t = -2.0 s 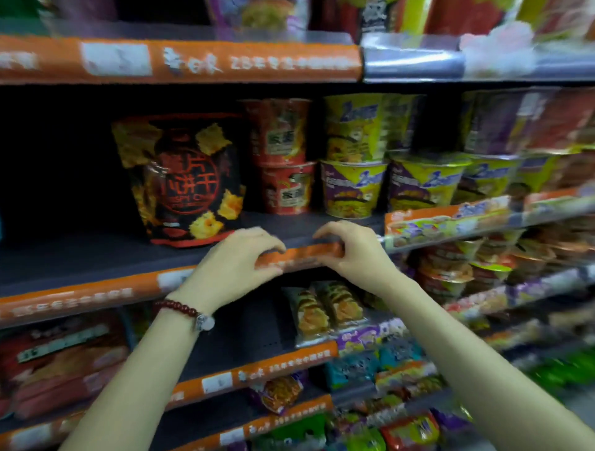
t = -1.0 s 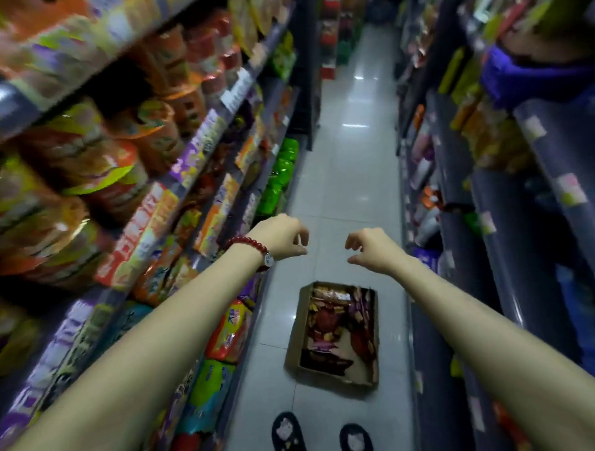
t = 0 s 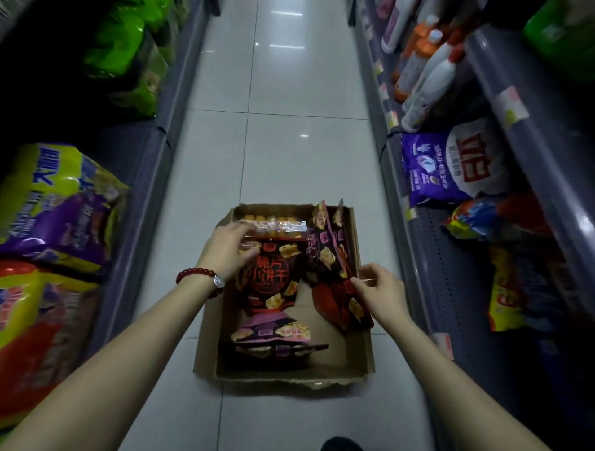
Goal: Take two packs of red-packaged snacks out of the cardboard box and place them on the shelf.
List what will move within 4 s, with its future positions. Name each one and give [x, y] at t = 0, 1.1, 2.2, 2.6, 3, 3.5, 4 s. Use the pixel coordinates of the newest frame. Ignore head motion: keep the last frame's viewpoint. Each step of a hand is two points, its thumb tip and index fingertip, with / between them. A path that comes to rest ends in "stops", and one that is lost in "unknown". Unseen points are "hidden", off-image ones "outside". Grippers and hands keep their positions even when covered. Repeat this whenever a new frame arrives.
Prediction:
black and red biscuit pouch: [271, 274] [273, 308] hidden hidden hidden hidden hidden
left hand: [259, 249]/[254, 230] [264, 266]/[265, 262] unknown
right hand: [350, 278]/[356, 273] [360, 300]/[359, 301] unknown

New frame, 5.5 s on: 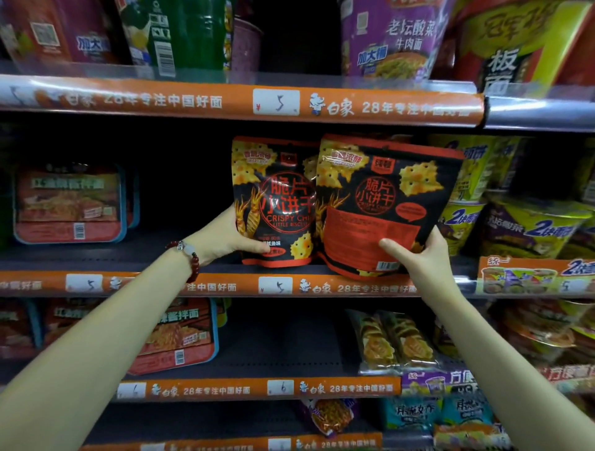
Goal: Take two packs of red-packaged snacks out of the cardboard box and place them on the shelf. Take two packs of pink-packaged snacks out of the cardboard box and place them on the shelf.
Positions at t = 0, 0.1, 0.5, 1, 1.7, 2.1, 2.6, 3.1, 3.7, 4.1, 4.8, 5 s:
black and red biscuit pouch: hidden [280, 203] [281, 200] [281, 202] [242, 203] [242, 203] [242, 203] [242, 203] hidden hidden hidden hidden
black and red biscuit pouch: hidden [380, 207] [369, 203] [372, 204] [365, 209] [323, 205] [290, 201] [286, 198] [278, 205] [281, 205] [301, 210] [301, 210]

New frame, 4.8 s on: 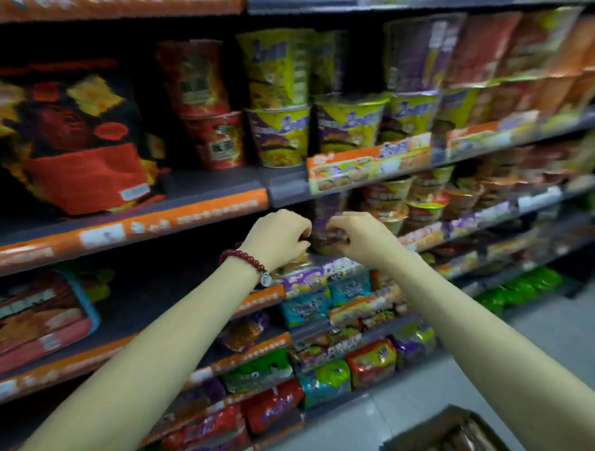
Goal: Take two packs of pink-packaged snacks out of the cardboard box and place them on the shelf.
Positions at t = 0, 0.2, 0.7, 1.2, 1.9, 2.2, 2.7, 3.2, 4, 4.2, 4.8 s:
black and pink biscuit pouch: hidden hidden outside outside outside outside outside outside [469, 414] [482, 378] [501, 244]
black and pink biscuit pouch: hidden hidden outside outside outside outside outside outside outside [529, 426] [571, 281]
left hand: [309, 236]/[307, 231] [388, 265]/[382, 260] [500, 351]/[497, 351] [472, 444]/[469, 438] [437, 439]/[440, 444] [429, 441]/[432, 446] [415, 450]/outside outside/[434, 449] [476, 400]/[472, 405] [493, 364]/[488, 371] [515, 225]/[507, 245]
right hand: [333, 244]/[326, 230] [417, 280]/[412, 268] [576, 421]/[573, 413] outside outside outside outside outside outside [563, 425]/[567, 427] outside

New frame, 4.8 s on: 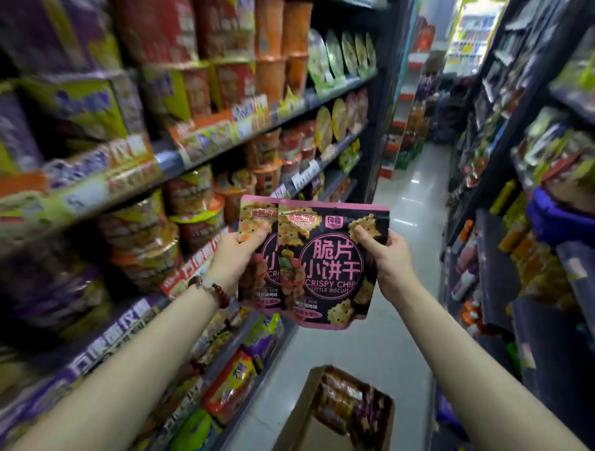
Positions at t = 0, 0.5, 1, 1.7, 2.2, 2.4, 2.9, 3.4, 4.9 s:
black and pink biscuit pouch: [264, 254] outside hidden hidden hidden hidden hidden hidden hidden
black and pink biscuit pouch: [329, 264] [186, 243] outside hidden hidden hidden hidden hidden hidden
left hand: [272, 226]/[270, 251] outside/[7, 242] unknown
right hand: [354, 229]/[355, 229] [198, 168]/[202, 171] unknown

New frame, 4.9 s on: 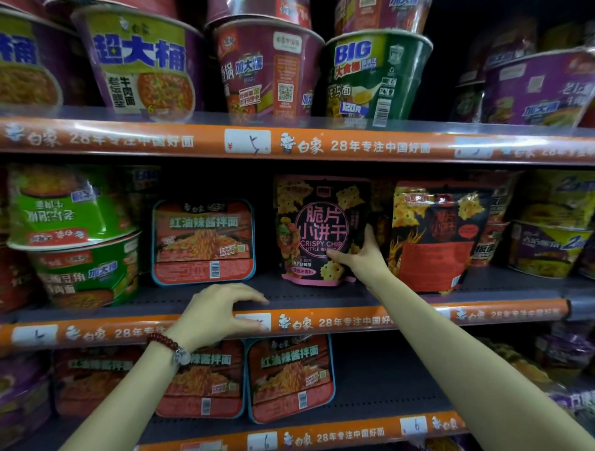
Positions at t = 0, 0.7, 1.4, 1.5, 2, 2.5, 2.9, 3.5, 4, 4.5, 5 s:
left hand: [270, 324]/[272, 301] [317, 311]/[320, 295] outside outside outside outside outside outside outside outside outside
right hand: [327, 250]/[360, 220] [349, 291]/[356, 276] outside outside outside outside outside outside outside outside outside

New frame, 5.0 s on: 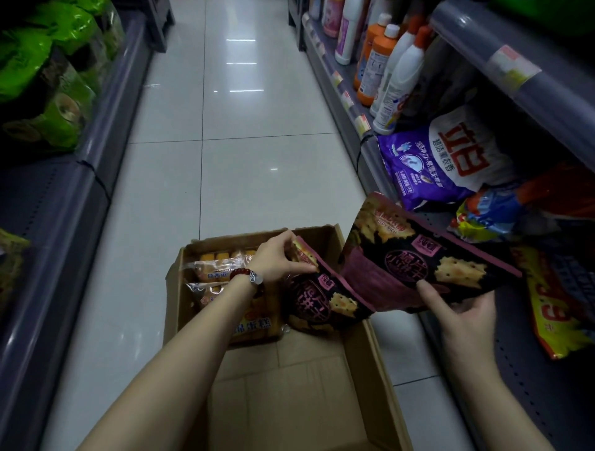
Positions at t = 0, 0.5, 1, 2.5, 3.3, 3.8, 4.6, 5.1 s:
black and pink biscuit pouch: [321, 290] [336, 266] outside hidden hidden hidden hidden hidden
black and pink biscuit pouch: [414, 260] [435, 218] hidden hidden hidden hidden hidden hidden
left hand: [316, 268]/[302, 250] [316, 236]/[311, 230] outside unknown
right hand: [423, 282]/[452, 258] [443, 237]/[456, 230] outside unknown

